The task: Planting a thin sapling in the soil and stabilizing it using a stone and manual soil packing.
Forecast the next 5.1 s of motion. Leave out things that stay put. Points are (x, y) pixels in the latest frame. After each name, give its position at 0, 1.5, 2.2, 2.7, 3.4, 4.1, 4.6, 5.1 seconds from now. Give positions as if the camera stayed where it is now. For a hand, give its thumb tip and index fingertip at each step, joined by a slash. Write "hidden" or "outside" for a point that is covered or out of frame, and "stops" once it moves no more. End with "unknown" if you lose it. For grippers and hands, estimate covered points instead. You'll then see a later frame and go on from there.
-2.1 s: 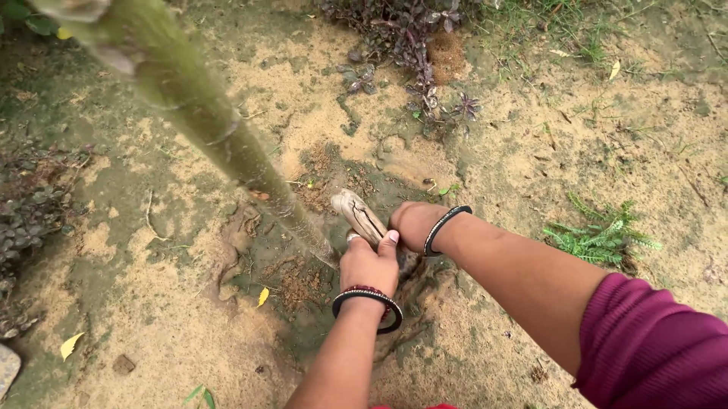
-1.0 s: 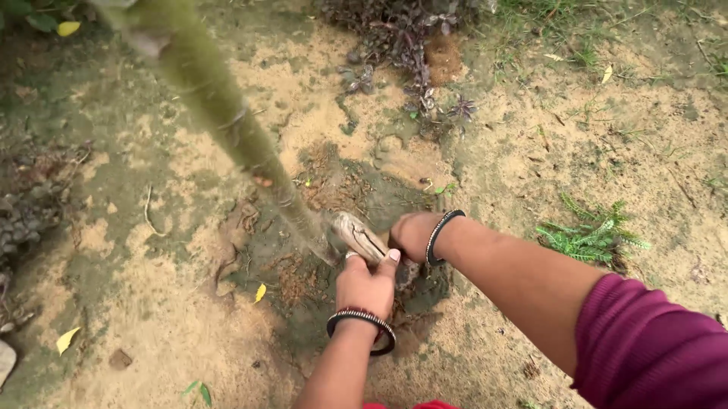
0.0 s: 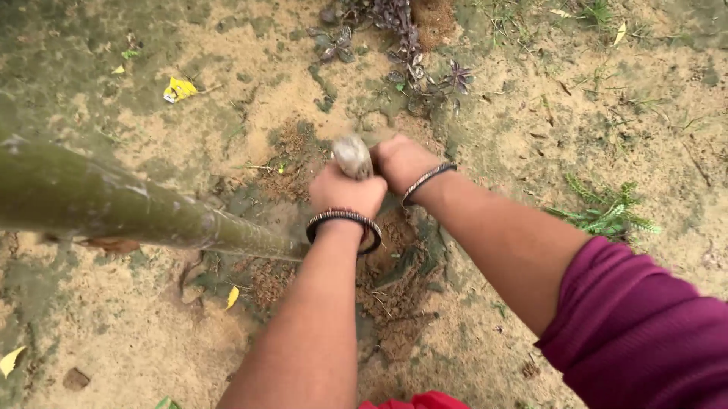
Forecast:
wooden-handled hand hoe: (355, 160) (378, 263) (341, 333) (331, 301) (324, 291) (282, 296) (293, 305) (290, 309)
left hand: (371, 184)/(359, 170) (404, 288)/(385, 264) (374, 358)/(363, 334) (343, 347)/(339, 312) (312, 335)/(314, 304) (268, 339)/(276, 312) (280, 328)/(285, 302) (284, 329)/(289, 304)
right hand: (381, 167)/(375, 161) (403, 258)/(401, 245) (392, 315)/(384, 304) (369, 309)/(370, 298) (335, 293)/(342, 274) (306, 305)/(318, 301) (307, 288)/(314, 274) (308, 284)/(306, 267)

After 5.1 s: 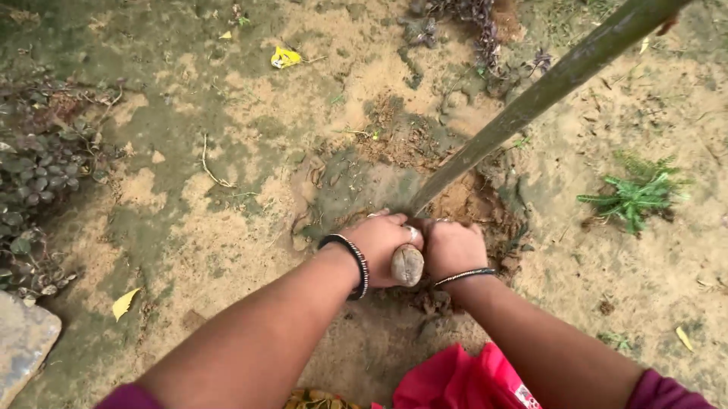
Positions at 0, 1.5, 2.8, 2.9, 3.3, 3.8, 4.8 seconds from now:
wooden-handled hand hoe: (407, 264) (351, 158) (338, 145) (341, 150) (322, 178) (353, 185) (373, 149)
left hand: (412, 280)/(414, 255) (355, 193)/(354, 168) (350, 168)/(345, 146) (344, 175)/(352, 155) (321, 215)/(310, 166) (359, 211)/(367, 178) (368, 177)/(372, 143)
right hand: (421, 239)/(411, 227) (358, 200)/(367, 198) (374, 165)/(372, 158) (374, 178)/(373, 168) (342, 204)/(347, 198) (373, 199)/(376, 201) (378, 181)/(374, 168)

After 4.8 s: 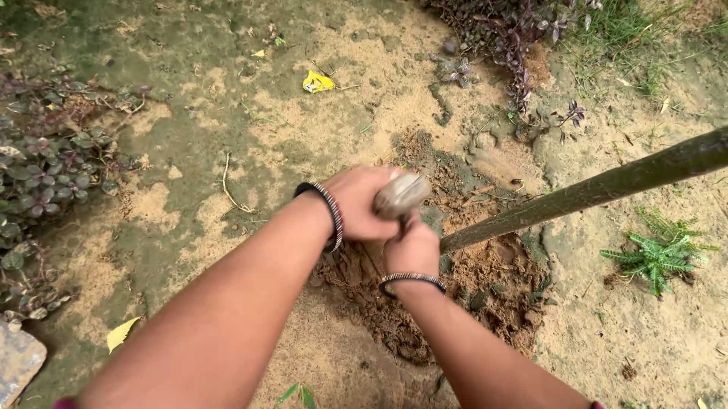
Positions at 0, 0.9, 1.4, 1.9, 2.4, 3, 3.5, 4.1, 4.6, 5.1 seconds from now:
wooden-handled hand hoe: (400, 198) (346, 183) (370, 227) (385, 253) (409, 327) (435, 390) (465, 370) (512, 334) (550, 353) (579, 285)
left hand: (397, 230)/(403, 193) (360, 213)/(359, 189) (374, 256)/(375, 220) (388, 294)/(371, 273) (424, 373)/(399, 347) outside/(420, 363) (452, 375)/(438, 301) (502, 359)/(461, 284) (552, 362)/(492, 302) (579, 287)/(520, 252)
right hand: (400, 230)/(396, 215) (360, 234)/(370, 199) (379, 251)/(385, 231) (395, 275)/(397, 259) (416, 334)/(418, 323) (442, 353)/(425, 331) (459, 317)/(436, 296) (465, 293)/(446, 279) (500, 302)/(488, 295) (527, 230)/(506, 224)

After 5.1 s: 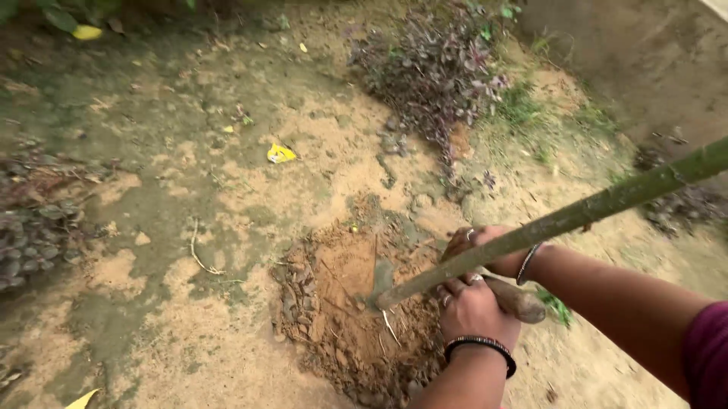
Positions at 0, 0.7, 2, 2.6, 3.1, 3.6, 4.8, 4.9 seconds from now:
wooden-handled hand hoe: (510, 298) (443, 233) (451, 236) (445, 253) (474, 308) (499, 324) (427, 228) (425, 232)
left hand: (508, 298)/(463, 275) (459, 239)/(413, 199) (474, 222)/(435, 211) (466, 247)/(443, 220) (497, 307)/(472, 265) (519, 333)/(473, 283) (441, 225)/(422, 207) (438, 225)/(422, 211)
right hand: (466, 258)/(450, 254) (413, 207)/(399, 205) (428, 218)/(419, 219) (440, 226)/(437, 227) (467, 274)/(451, 271) (474, 283)/(464, 287) (409, 207)/(394, 206) (407, 208)/(392, 208)

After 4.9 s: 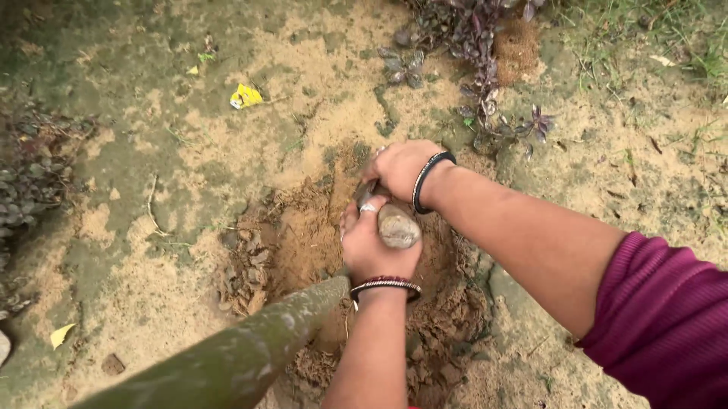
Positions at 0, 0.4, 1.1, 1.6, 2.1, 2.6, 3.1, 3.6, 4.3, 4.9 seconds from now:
wooden-handled hand hoe: (395, 223) (385, 204) (388, 220) (382, 186) (393, 222) (374, 180) (382, 214) (431, 311) (422, 264) (422, 335)
left hand: (408, 218)/(384, 198) (416, 214)/(386, 205) (411, 217)/(399, 204) (409, 188)/(393, 174) (416, 211)/(401, 188) (408, 176)/(375, 162) (420, 205)/(383, 197) (463, 295)/(407, 260) (459, 300)/(429, 277) (455, 370)/(433, 346)
right hand: (381, 185)/(365, 181) (418, 211)/(410, 204) (429, 213)/(428, 211) (423, 195)/(427, 187) (413, 201)/(409, 195) (397, 183)/(390, 179) (401, 212)/(393, 205) (429, 266)/(409, 257) (442, 281)/(431, 270) (429, 313)/(424, 300)

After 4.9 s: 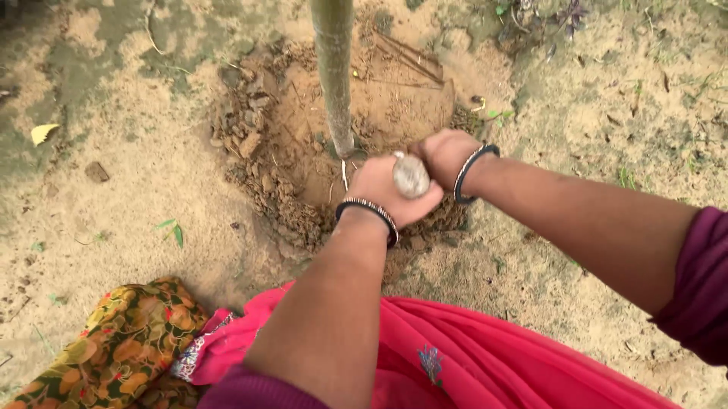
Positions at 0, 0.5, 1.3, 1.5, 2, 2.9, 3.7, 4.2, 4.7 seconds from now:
wooden-handled hand hoe: (411, 175) (417, 243) (399, 192) (401, 159) (365, 151) (297, 185) (299, 185) (268, 177) (251, 142)
left hand: (438, 193)/(421, 180) (435, 253)/(389, 182) (422, 206)/(410, 199) (413, 192)/(402, 175) (369, 178)/(375, 165) (287, 201)/(284, 181) (303, 199)/(301, 184) (261, 193)/(280, 172) (232, 155)/(268, 118)
right hand: (420, 165)/(418, 155) (414, 204)/(410, 194) (428, 185)/(424, 174) (430, 181)/(430, 172) (393, 162)/(398, 156) (346, 191)/(345, 176) (346, 198)/(350, 187) (317, 184)/(322, 174) (287, 169)/(295, 164)

